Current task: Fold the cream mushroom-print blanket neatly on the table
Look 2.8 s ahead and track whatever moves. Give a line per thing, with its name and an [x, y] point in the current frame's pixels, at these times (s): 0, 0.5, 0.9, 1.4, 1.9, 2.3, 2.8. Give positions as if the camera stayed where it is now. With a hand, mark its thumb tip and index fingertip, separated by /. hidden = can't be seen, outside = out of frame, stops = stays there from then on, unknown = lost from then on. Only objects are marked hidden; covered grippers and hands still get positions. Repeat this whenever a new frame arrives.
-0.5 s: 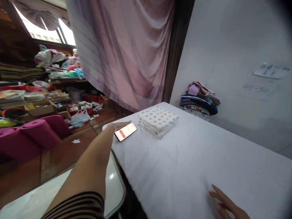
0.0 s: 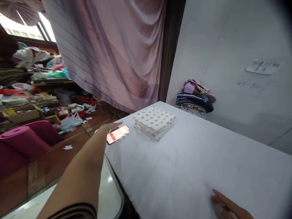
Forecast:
cream mushroom-print blanket: [155, 119] [155, 119] [157, 119] [171, 111] [236, 193] [233, 199] [239, 201]

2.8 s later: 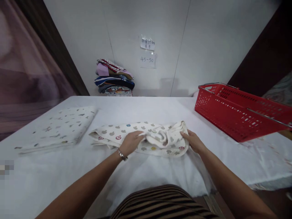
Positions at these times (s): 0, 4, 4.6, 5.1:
cream mushroom-print blanket: [146, 139] [159, 93] [153, 119] [150, 121]
right hand: [180, 132]/[178, 131] [216, 76]/[212, 84] [154, 153]/[159, 159] [136, 184]/[139, 183]

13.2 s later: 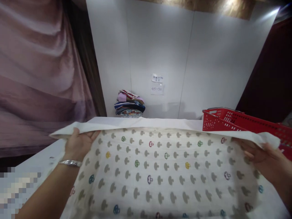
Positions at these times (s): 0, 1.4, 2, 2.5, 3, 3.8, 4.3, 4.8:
cream mushroom-print blanket: [162, 170] [155, 139] [152, 142] [152, 141] [153, 158] [151, 143] [157, 149] [156, 149]
left hand: [74, 126]/[89, 121] [121, 107]/[124, 108] [122, 160]/[129, 152] [118, 157]/[127, 154] [103, 185]/[114, 183] [122, 144]/[126, 141] [152, 127]/[151, 126] [154, 127]/[153, 126]

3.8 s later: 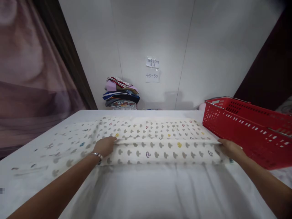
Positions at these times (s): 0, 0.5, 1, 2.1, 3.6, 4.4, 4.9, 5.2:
cream mushroom-print blanket: [146, 141] [153, 145] [152, 145] [145, 146] [141, 143] [141, 145] [147, 144] [146, 144]
left hand: [109, 145]/[116, 141] [147, 122]/[146, 120] [149, 121]/[148, 120] [136, 136]/[138, 135] [209, 152]/[202, 140] [196, 143]/[198, 142] unknown
right hand: [224, 147]/[218, 145] [180, 122]/[177, 120] [172, 120]/[172, 120] [183, 134]/[179, 132] [208, 143]/[204, 139] [206, 146]/[202, 145] [214, 146]/[210, 144] [215, 147]/[210, 140]

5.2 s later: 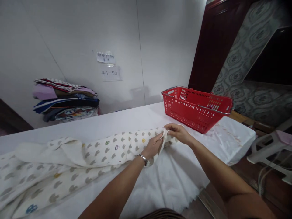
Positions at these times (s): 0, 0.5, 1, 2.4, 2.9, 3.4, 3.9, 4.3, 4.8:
cream mushroom-print blanket: [98, 155] [101, 155] [98, 156] [87, 165] [73, 170] [74, 171] [74, 167] [77, 167] [90, 165]
left hand: [163, 138]/[168, 132] [163, 138]/[169, 131] [163, 141]/[162, 131] [130, 144]/[133, 141] [121, 141]/[122, 142] [123, 136]/[120, 142] [118, 135]/[115, 142] [119, 144]/[120, 146] [123, 164]/[127, 156]
right hand: [167, 133]/[164, 128] [169, 133]/[167, 131] [171, 124]/[169, 124] [185, 110]/[185, 110] [184, 114]/[184, 115] [182, 114]/[181, 116] [183, 112]/[182, 114] [184, 115]/[184, 116] [189, 132]/[185, 129]

